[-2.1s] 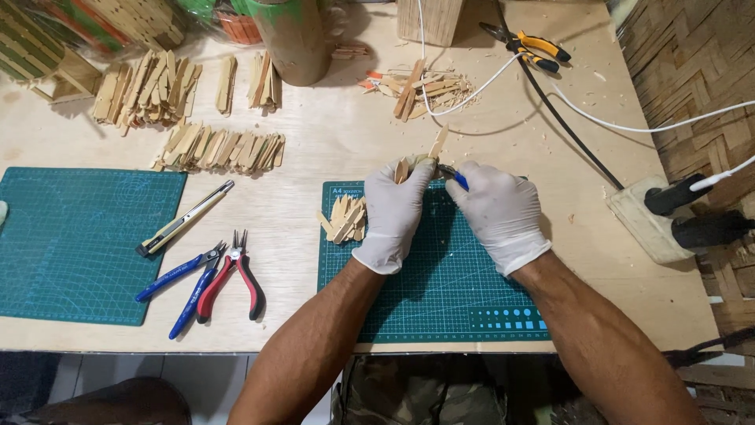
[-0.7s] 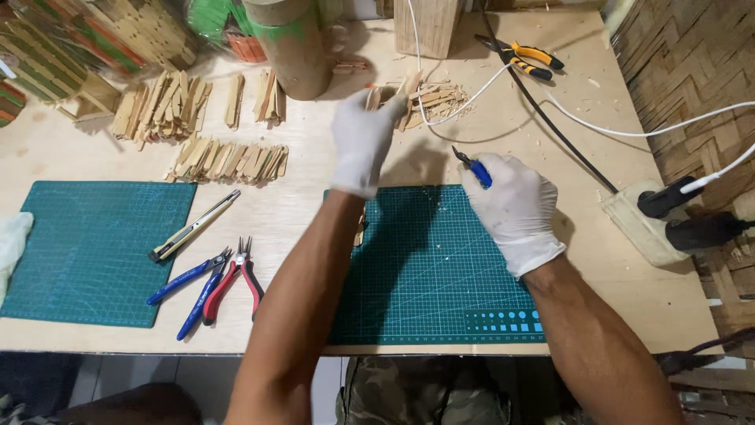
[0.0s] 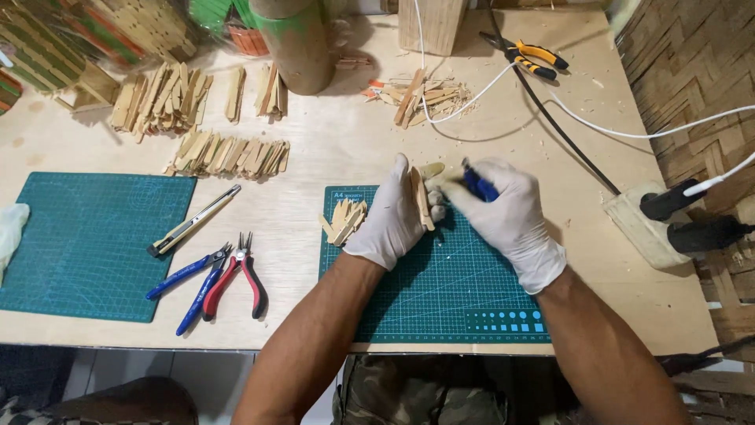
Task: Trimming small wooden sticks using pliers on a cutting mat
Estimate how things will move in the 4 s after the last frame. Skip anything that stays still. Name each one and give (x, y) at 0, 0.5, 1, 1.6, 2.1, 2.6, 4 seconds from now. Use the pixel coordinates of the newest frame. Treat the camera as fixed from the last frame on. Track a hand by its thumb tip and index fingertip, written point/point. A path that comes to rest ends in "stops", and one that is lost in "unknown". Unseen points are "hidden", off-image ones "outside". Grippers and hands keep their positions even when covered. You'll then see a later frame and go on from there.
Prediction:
blue-handled flush cutters: (475, 181) (454, 201) (489, 164) (478, 165) (478, 164) (481, 168) (499, 162)
small bunch of wooden sticks: (421, 198) (415, 186) (410, 197) (405, 174) (403, 173) (410, 176) (431, 190)
flat wooden stick: hidden hidden (437, 163) (421, 154) (426, 150) (435, 152) (463, 173)
left hand: (403, 151)/(444, 163) (396, 152)/(419, 147) (412, 152)/(422, 148) (438, 160)/(434, 156) (437, 165)/(435, 151) (436, 166)/(437, 156) (464, 192)/(461, 178)
right hand: (438, 183)/(450, 176) (425, 211)/(429, 195) (442, 176)/(453, 172) (472, 158)/(459, 156) (488, 143)/(462, 153) (495, 147)/(458, 166) (460, 170)/(469, 167)

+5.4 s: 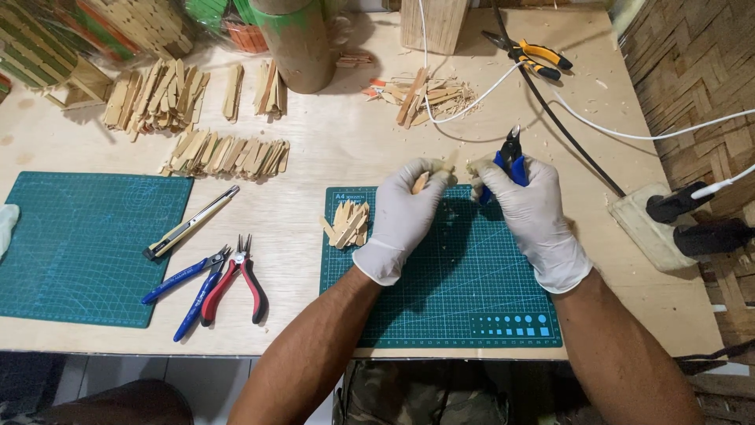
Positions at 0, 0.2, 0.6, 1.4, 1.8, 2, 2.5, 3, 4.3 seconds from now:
blue-handled flush cutters: (508, 162) (506, 162) (493, 170) (491, 169) (499, 164) (497, 164) (506, 161) (513, 162) (476, 186)
small bunch of wooden sticks: (421, 182) (420, 181) (422, 185) (420, 181) (419, 180) (414, 178) (397, 170) (411, 177) (413, 180)
flat wooden stick: (451, 162) (448, 159) (451, 169) (448, 162) (447, 162) (441, 160) (424, 147) (441, 158) (443, 164)
left hand: (451, 174)/(453, 166) (452, 171)/(454, 165) (454, 177)/(450, 167) (450, 173)/(447, 163) (446, 176)/(442, 166) (440, 172)/(436, 162) (431, 160)/(423, 150) (444, 169)/(439, 160) (444, 179)/(446, 162)
right hand: (465, 162)/(475, 172) (463, 163)/(471, 174) (456, 179)/(462, 184) (458, 177)/(467, 187) (463, 168)/(470, 172) (465, 167)/(470, 169) (476, 161)/(479, 162) (465, 169)/(476, 172) (456, 188)/(457, 166)

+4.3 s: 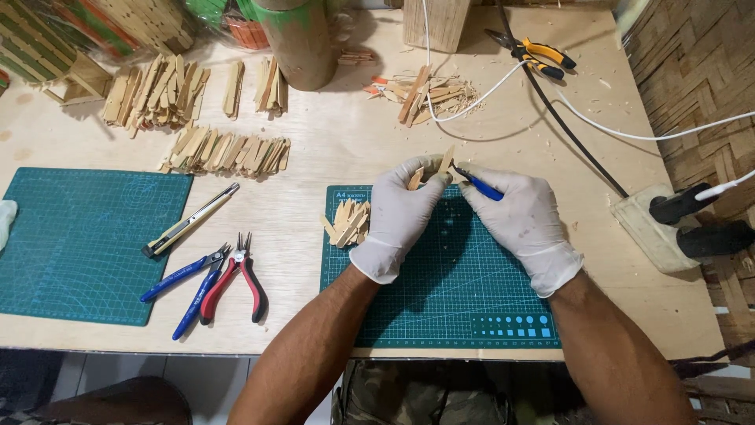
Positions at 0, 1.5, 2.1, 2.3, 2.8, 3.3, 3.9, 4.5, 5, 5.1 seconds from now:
right hand: (458, 186)/(460, 165) (459, 189)/(462, 175) (463, 189)/(465, 178) (462, 188)/(466, 182) (450, 189)/(475, 196) (456, 188)/(479, 192) (454, 180)/(469, 176) (452, 179)/(460, 176) stops

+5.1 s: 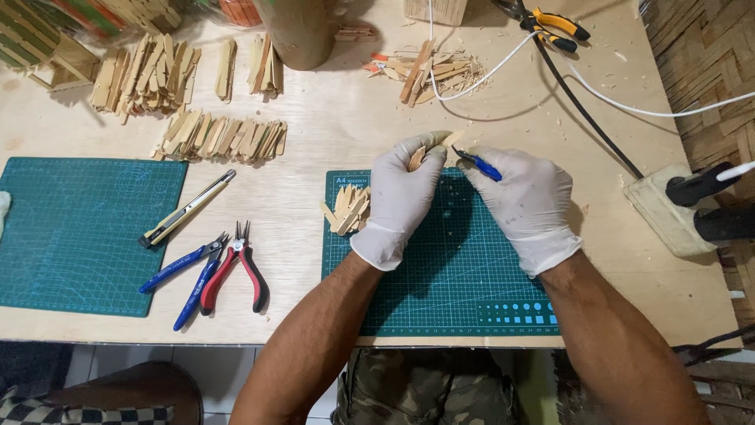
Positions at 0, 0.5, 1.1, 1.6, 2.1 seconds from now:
left hand: (442, 151)/(446, 133) (443, 152)/(446, 135) (443, 151)/(444, 132) (443, 154)/(447, 149) (441, 150)/(439, 164)
right hand: (462, 164)/(469, 157) (462, 172)/(473, 173) (468, 170)/(485, 172) stops

